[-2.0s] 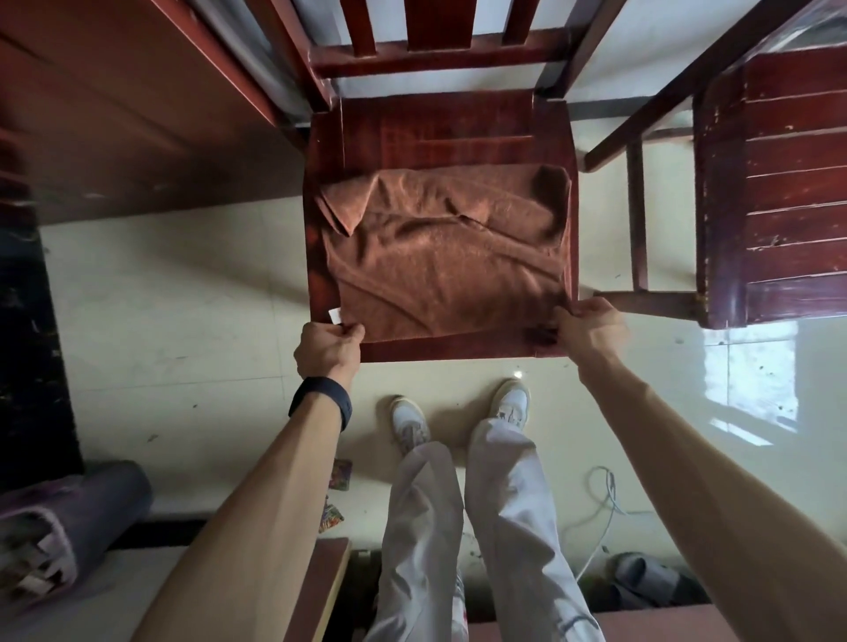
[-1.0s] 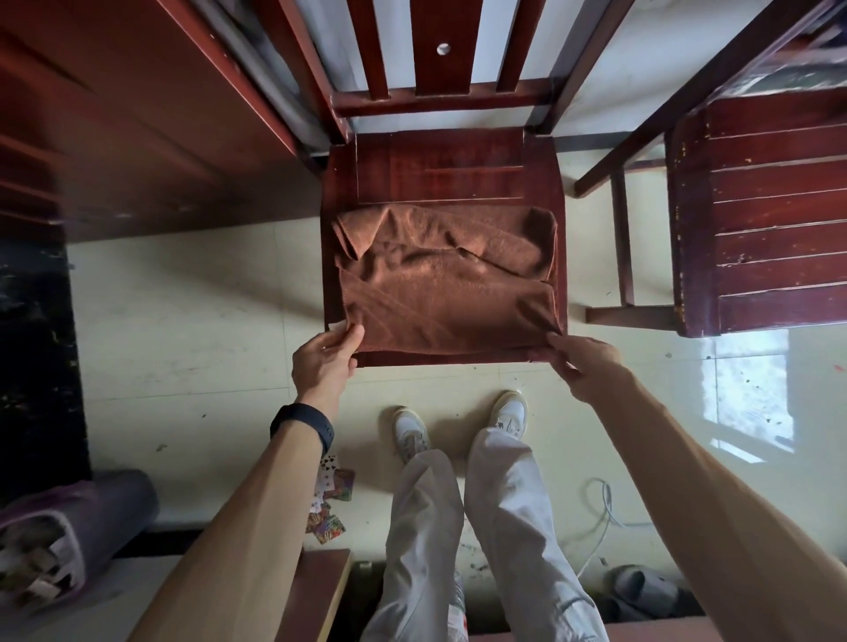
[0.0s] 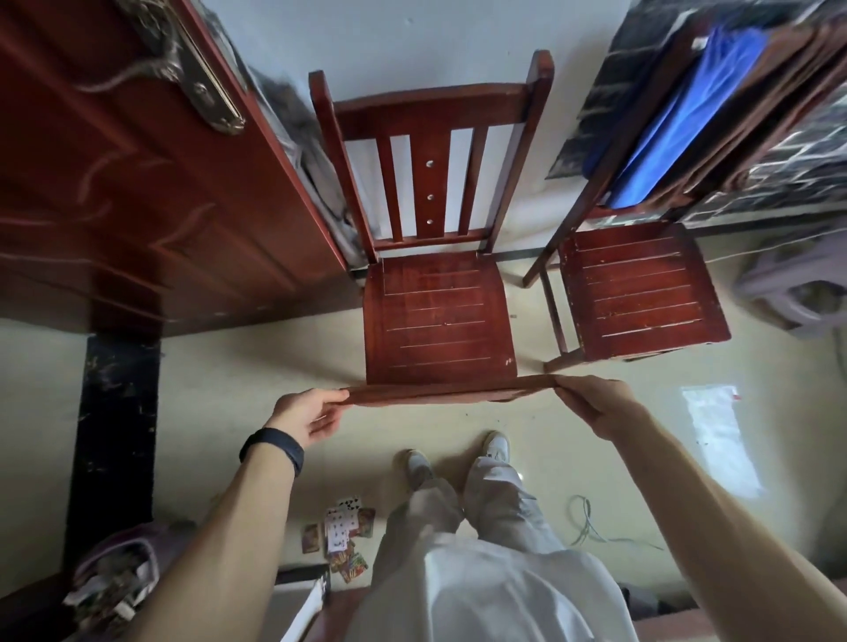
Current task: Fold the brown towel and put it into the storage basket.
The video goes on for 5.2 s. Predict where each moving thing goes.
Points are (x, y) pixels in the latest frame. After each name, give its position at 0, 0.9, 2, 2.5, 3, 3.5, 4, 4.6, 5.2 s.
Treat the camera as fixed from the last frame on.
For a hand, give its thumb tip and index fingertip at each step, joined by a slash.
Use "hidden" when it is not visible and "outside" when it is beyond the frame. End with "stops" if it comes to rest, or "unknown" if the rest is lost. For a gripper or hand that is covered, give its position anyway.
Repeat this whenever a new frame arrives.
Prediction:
brown towel with white tag: (447, 392) (444, 362) (434, 257) (438, 360) (436, 347) (438, 340) (437, 342) (440, 342) (442, 317)
left hand: (351, 399)/(347, 401) (348, 361)/(342, 362) (345, 275)/(343, 273) (368, 441)/(371, 433) (376, 360)/(371, 361) (381, 309)/(378, 315) (376, 311)/(372, 317) (422, 338)/(407, 315) (434, 329)/(431, 308)
right hand: (554, 379)/(562, 378) (543, 354)/(546, 354) (529, 264)/(532, 259) (518, 430)/(517, 426) (505, 365)/(508, 365) (501, 308)/(502, 313) (501, 308)/(506, 315) (459, 340)/(471, 318) (467, 352)/(477, 355)

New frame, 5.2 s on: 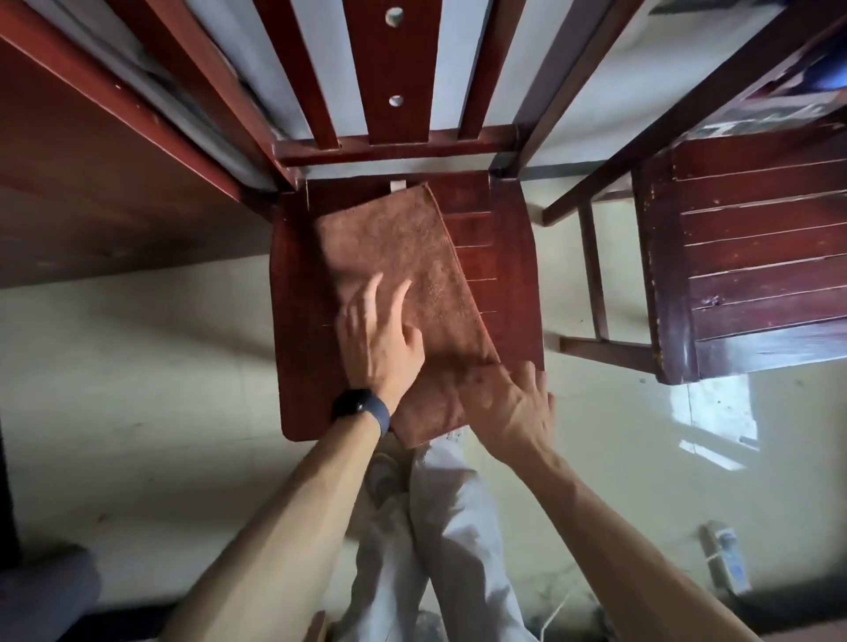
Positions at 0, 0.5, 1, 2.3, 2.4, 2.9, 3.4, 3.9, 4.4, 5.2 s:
brown towel with white tag: (421, 307) (415, 312) (434, 384) (434, 321) (432, 320) (427, 320) (438, 327) outside hidden hidden
left hand: (406, 332)/(401, 288) (398, 427)/(393, 439) (364, 479)/(391, 462) (414, 325)/(400, 284) (418, 331)/(409, 285) (375, 314)/(349, 301) (392, 330)/(383, 319) outside unknown
right hand: (467, 381)/(484, 379) (486, 396)/(495, 393) (515, 468)/(520, 453) (466, 321)/(472, 290) (450, 334)/(456, 292) (480, 319)/(507, 295) (481, 333)/(490, 328) unknown

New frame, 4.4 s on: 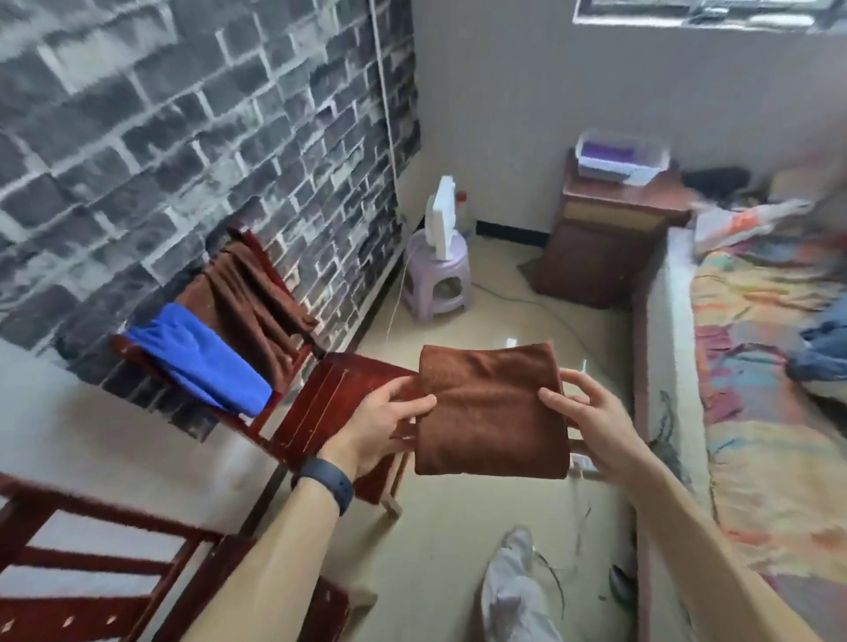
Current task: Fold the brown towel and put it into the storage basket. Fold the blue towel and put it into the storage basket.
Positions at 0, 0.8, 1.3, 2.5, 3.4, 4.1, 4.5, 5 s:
brown towel with white tag: (491, 410) (618, 141) (624, 107) (605, 155) (600, 163) (600, 152) (600, 152) hidden
left hand: (438, 402)/(435, 384) (586, 130)/(582, 128) (601, 97)/(600, 98) (591, 137)/(582, 142) (599, 156)/(591, 151) (600, 139)/(596, 136) (577, 92)/(574, 91) (471, 82)/(460, 81)
right hand: (541, 395)/(541, 376) (656, 128)/(659, 126) (655, 96)/(658, 98) (628, 147)/(631, 155) (610, 158)/(618, 154) (618, 148)/(622, 147) (619, 85)/(613, 86) (504, 57)/(493, 52)

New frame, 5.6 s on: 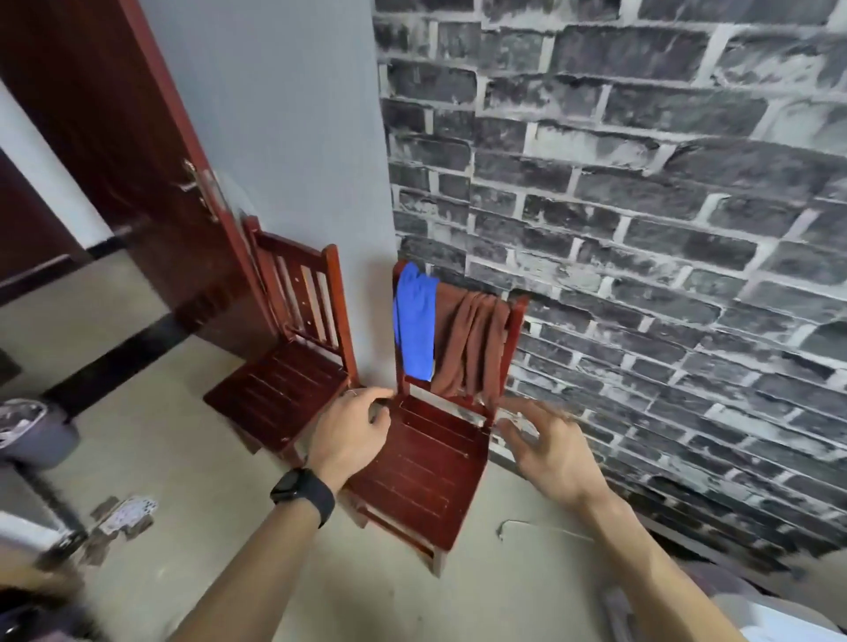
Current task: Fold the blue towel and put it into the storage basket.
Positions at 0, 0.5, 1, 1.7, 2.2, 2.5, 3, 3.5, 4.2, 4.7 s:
blue towel: (416, 320) (416, 320) (420, 310) (421, 306) (438, 272) (441, 312) (426, 415) (398, 410) stops
left hand: (384, 410)/(392, 393) (371, 324)/(374, 313) (396, 279)/(391, 253) (397, 291)/(408, 255) (421, 242)/(427, 242) (443, 262)/(453, 258) (412, 350)/(418, 357) (406, 356)/(411, 371) (373, 317)/(375, 333) (346, 305)/(339, 317)
right hand: (502, 424)/(493, 404) (434, 326)/(430, 319) (425, 270)/(443, 279) (432, 261)/(432, 266) (461, 224)/(457, 227) (483, 295)/(468, 304) (464, 379)/(468, 375) (402, 378)/(409, 391) (443, 408)/(441, 418) (485, 437)/(480, 436)

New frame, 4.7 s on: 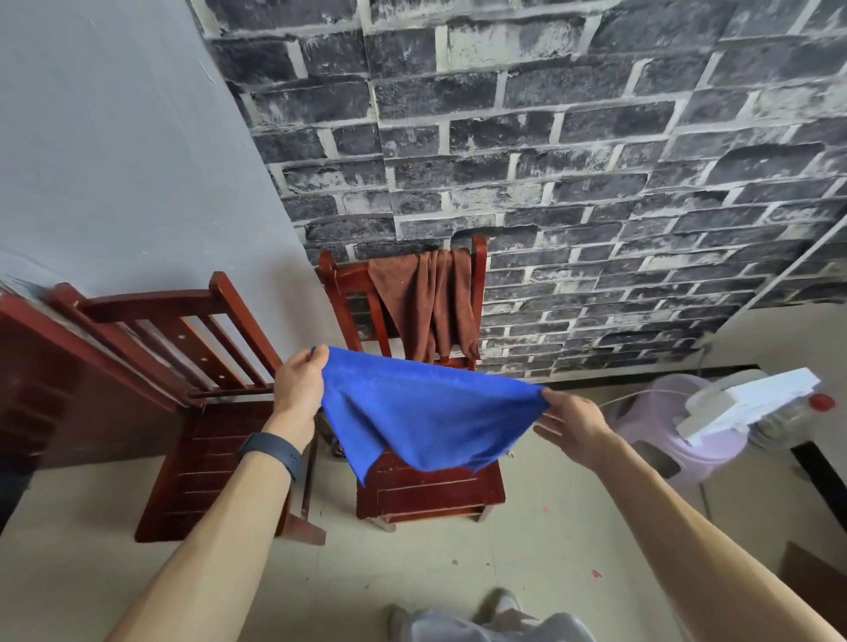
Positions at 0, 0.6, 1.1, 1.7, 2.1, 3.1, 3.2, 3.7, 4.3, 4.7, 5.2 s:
blue towel: (430, 413) (424, 388) (411, 371) (420, 465) (414, 489) (422, 438) stops
left hand: (325, 345)/(328, 363) (316, 336)/(319, 335) (296, 341)/(284, 335) (318, 471)/(315, 471) (330, 446)/(326, 446) (375, 487)/(365, 490) (375, 490)/(365, 492) (373, 477)/(366, 476) (379, 500)/(374, 503) (369, 466)/(371, 468) (384, 499)/(382, 504)
right hand: (541, 395)/(534, 397) (527, 345)/(527, 354) (533, 319)/(525, 306) (533, 461)/(519, 450) (510, 438)/(504, 432) (484, 482)/(492, 484) (483, 482)/(490, 482) (490, 470)/(495, 471) (489, 484)/(493, 486) (484, 448)/(482, 446) (488, 486)/(490, 485)

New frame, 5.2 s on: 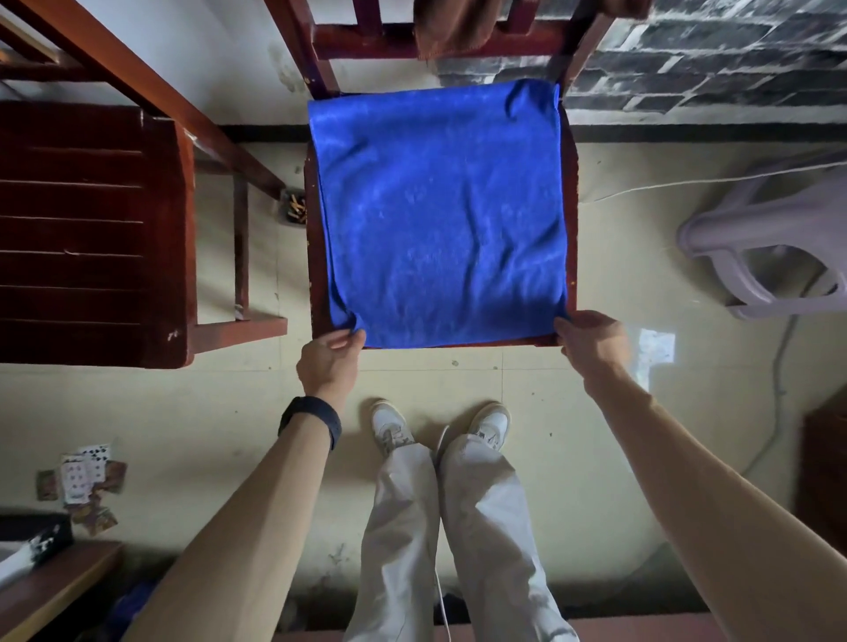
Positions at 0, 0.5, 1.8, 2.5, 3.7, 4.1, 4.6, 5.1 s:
blue towel: (442, 216) (440, 211) (442, 211) (447, 333) (466, 217) (448, 280) (447, 298) (440, 258)
left hand: (362, 330)/(357, 333) (331, 268)/(332, 273) (345, 326)/(341, 326) (298, 436)/(287, 434) (276, 304)/(280, 266) (323, 396)/(329, 378) (307, 387)/(307, 379) (331, 204)/(323, 204)
right hand: (554, 321)/(557, 321) (575, 244)/(569, 250) (550, 320)/(559, 323) (616, 432)/(625, 430) (666, 310)/(671, 289) (582, 413)/(571, 387) (575, 397)/(570, 391) (568, 214)/(567, 224)

